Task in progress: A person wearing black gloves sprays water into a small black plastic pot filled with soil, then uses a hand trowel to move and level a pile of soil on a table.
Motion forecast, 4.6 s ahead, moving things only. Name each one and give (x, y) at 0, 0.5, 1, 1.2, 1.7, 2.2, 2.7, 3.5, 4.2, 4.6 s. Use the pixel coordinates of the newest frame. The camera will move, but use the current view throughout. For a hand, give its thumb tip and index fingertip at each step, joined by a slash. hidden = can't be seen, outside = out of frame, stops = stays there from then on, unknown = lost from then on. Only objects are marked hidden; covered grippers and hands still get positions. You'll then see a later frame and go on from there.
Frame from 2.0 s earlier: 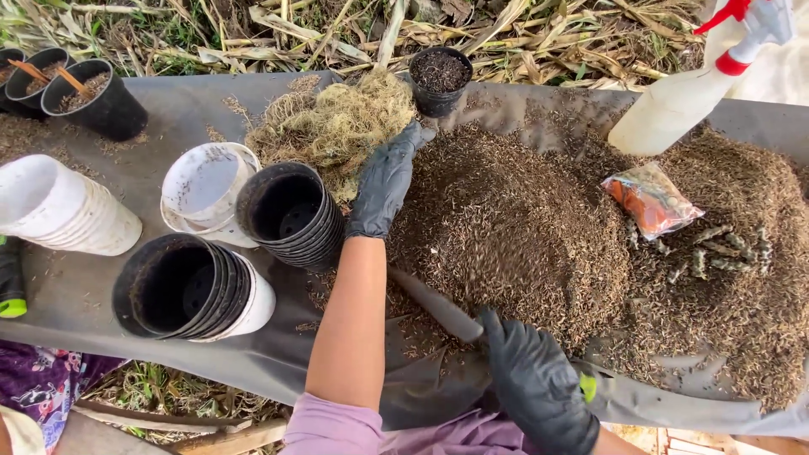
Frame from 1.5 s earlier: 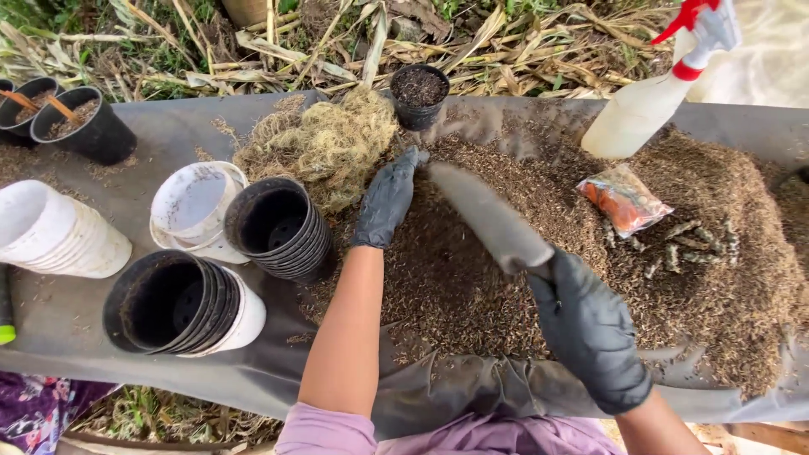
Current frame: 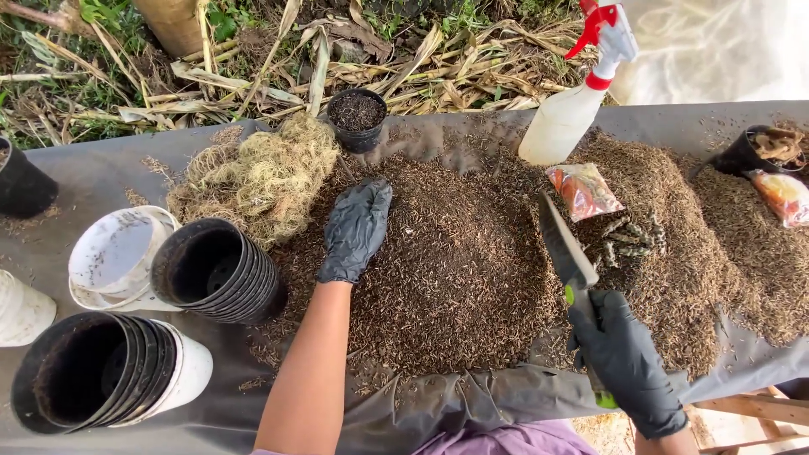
metal hand trowel with green and black handle: (573, 268) (549, 238) (536, 178) (508, 185) (479, 186) (499, 177) (495, 175) (514, 185) (520, 190) (492, 186)
left hand: (386, 189)/(384, 182) (396, 203)/(382, 194) (396, 190)/(388, 190) (394, 188)/(387, 186) (425, 184)/(404, 157) (425, 216)/(428, 182) (378, 174)/(388, 160) (398, 198)/(396, 161) (437, 240)/(432, 180) (417, 209)/(411, 182)
right hand: (573, 306)/(579, 314) (544, 277)/(548, 281) (536, 214)/(547, 209) (514, 219)/(527, 219) (486, 223)/(501, 207) (512, 214)/(526, 200) (505, 209)/(522, 190) (519, 207)/(545, 207) (527, 208)/(546, 201) (509, 211)/(523, 206)

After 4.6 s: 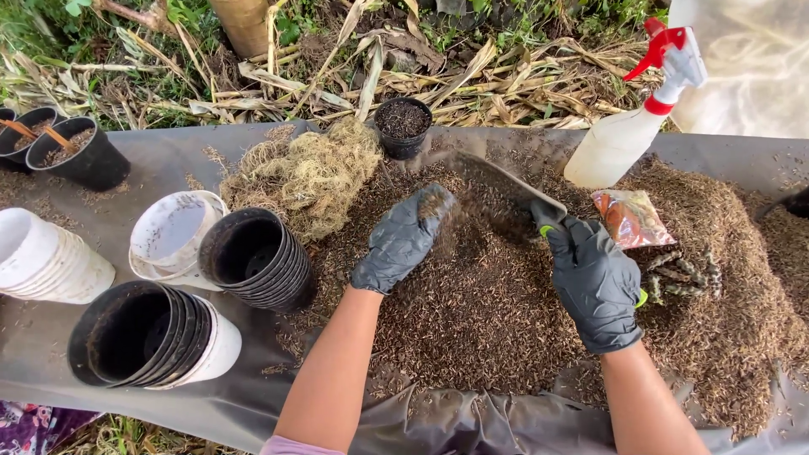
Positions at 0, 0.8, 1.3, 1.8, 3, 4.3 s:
metal hand trowel with green and black handle: (531, 202) (546, 203) (642, 297) (614, 310) (549, 218) (526, 201)
left hand: (451, 218)/(449, 191) (427, 195)/(428, 184) (449, 209)/(431, 177) (450, 207)/(431, 180) (506, 267)/(492, 216) (459, 227)/(447, 190)
right hand: (547, 229)/(562, 226) (563, 242)/(571, 227) (634, 358)/(646, 329) (612, 353)/(612, 356) (550, 277)/(545, 273) (542, 253)/(544, 232)

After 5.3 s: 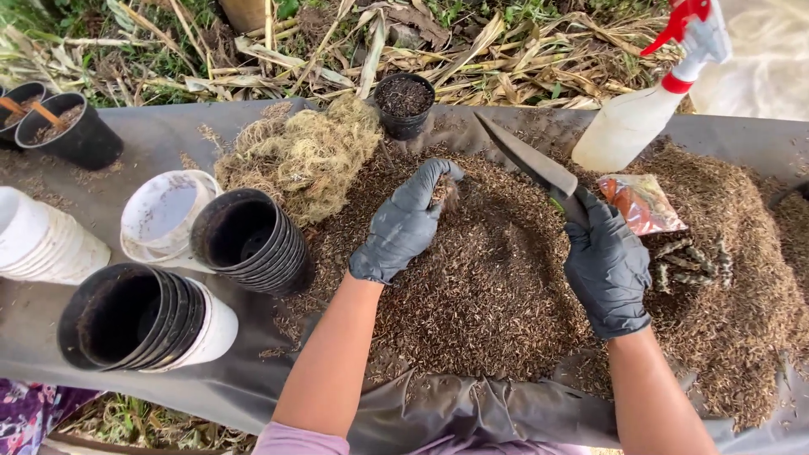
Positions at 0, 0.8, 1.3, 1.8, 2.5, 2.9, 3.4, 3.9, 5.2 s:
metal hand trowel with green and black handle: (549, 174) (584, 160) (598, 160) (589, 163) (579, 167) (574, 170) (562, 172) stops
left hand: (443, 206)/(459, 175) (543, 350)/(561, 276) (507, 272)/(525, 243) (592, 329)/(599, 308) (477, 205)/(481, 203) (463, 198)/(476, 163) (465, 189)/(478, 187) (511, 265)/(510, 198) (500, 354)/(534, 350)
right hand: (559, 217)/(577, 185) (596, 206)/(616, 177) (603, 208)/(625, 176) (591, 207)/(613, 179) (584, 210)/(604, 183) (579, 212)/(596, 182) (574, 215)/(589, 189) (569, 215)/(585, 192) (564, 217)/(584, 192)

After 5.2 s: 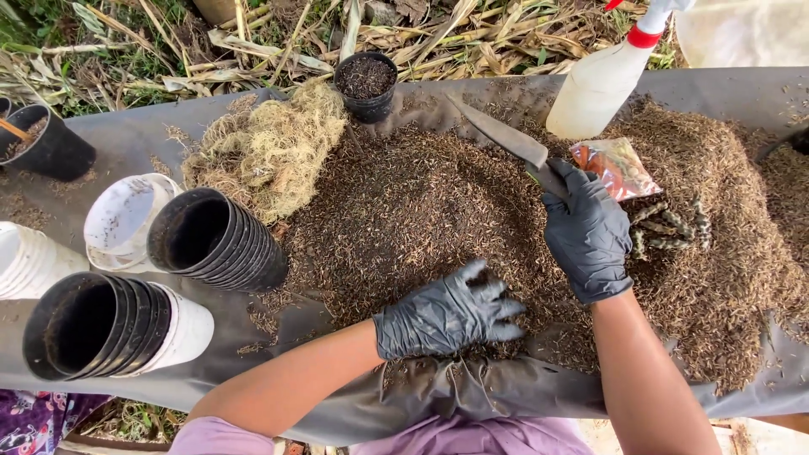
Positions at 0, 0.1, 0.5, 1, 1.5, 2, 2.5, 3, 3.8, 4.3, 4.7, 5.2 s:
metal hand trowel with green and black handle: (523, 148) (524, 147) (528, 142) (526, 143) (523, 145) (521, 148) (520, 146) (516, 148) (519, 143) (580, 244) (557, 242) (531, 164)
pile of soil mixed with rice husks: (432, 245) (435, 246) (441, 247) (442, 249) (442, 248) (440, 251) (441, 250) (442, 251) (434, 246) (432, 245) (429, 243) (416, 245)
left hand: (476, 332)/(510, 326) (451, 305)/(489, 301) (461, 235)/(476, 212) (418, 186)/(423, 171) (422, 194)/(416, 146) (408, 169)/(427, 142) (413, 185)/(430, 174) (389, 240)/(402, 194) (383, 193)/(386, 183) (364, 160)/(366, 157) (366, 167)/(368, 156) (365, 171)/(359, 146)
right hand: (532, 188)/(551, 161) (534, 189)/(552, 160) (536, 187)/(556, 156) (534, 188)/(554, 156) (530, 189)/(556, 159) (522, 194)/(551, 166) (529, 192)/(550, 161) (532, 181)/(544, 161) (538, 185)/(550, 158) (589, 301)/(599, 272) (547, 294)/(566, 267) (535, 237)/(549, 196)

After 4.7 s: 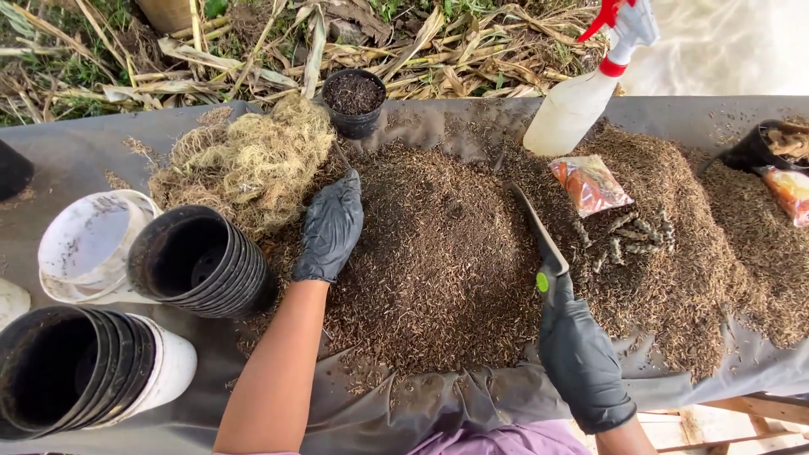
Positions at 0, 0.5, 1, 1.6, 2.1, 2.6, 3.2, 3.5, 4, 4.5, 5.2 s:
metal hand trowel with green and black handle: (549, 255) (531, 182) (538, 201) (482, 176) (464, 232) (529, 215) (433, 143) (442, 147) (464, 133) (453, 150) (544, 199)
pile of soil mixed with rice husks: (432, 260) (429, 263) (427, 262) (420, 267) (416, 271) (431, 269) (438, 265) (436, 265) (441, 263) (438, 264) (433, 269)
left hand: (359, 186)/(357, 175) (354, 190)/(349, 165) (353, 202)/(366, 187) (364, 180)/(367, 140) (323, 164)/(357, 160) (336, 168)/(377, 165) (345, 191)/(339, 175) (337, 171)/(342, 167) (318, 168)/(332, 149) (312, 166)/(329, 145) (385, 183)/(410, 164)
right hand: (544, 305)/(558, 278) (539, 251)/(549, 212) (556, 259)/(558, 220) (506, 232)/(517, 201) (539, 247)/(510, 227) (594, 226)/(556, 200) (454, 154)/(458, 145) (475, 153)/(475, 139) (488, 152)/(495, 151) (480, 181)/(480, 173) (555, 208)/(566, 216)

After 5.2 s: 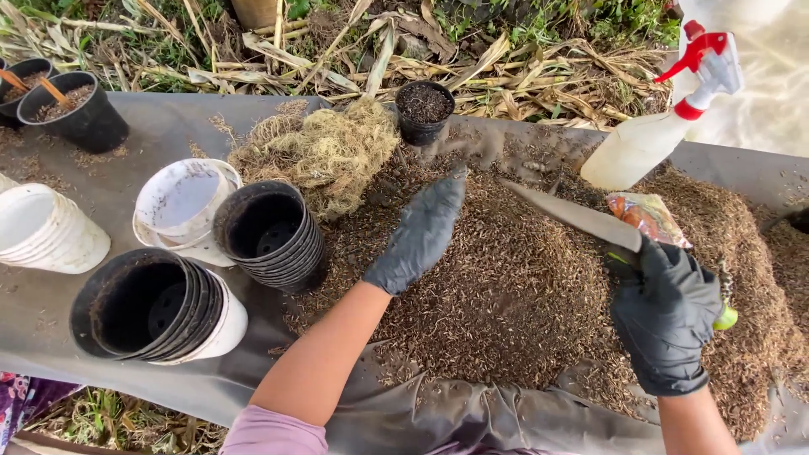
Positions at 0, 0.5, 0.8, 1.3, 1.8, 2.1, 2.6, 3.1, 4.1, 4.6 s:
metal hand trowel with green and black handle: (604, 229) (629, 231) (624, 240) (632, 245) (622, 245) (623, 258) (548, 287) (480, 313) (529, 342) (639, 258)
pile of soil mixed with rice husks: (483, 278) (479, 276) (471, 275) (482, 275) (486, 275) (481, 279) (489, 271) (496, 265) (482, 275) (476, 278)
left hand: (454, 188)/(476, 175) (562, 267)/(547, 210) (552, 282)/(567, 241) (523, 226)/(526, 200) (482, 216)/(470, 187) (423, 178)/(449, 175) (393, 160)/(433, 178) (400, 160)/(435, 180) (422, 179)/(442, 186) (425, 180)/(443, 186)
right hand: (615, 239)/(625, 248) (635, 250)/(653, 248) (632, 255)/(645, 264) (636, 259)/(649, 268) (632, 261)/(641, 270) (621, 294)/(640, 305) unknown

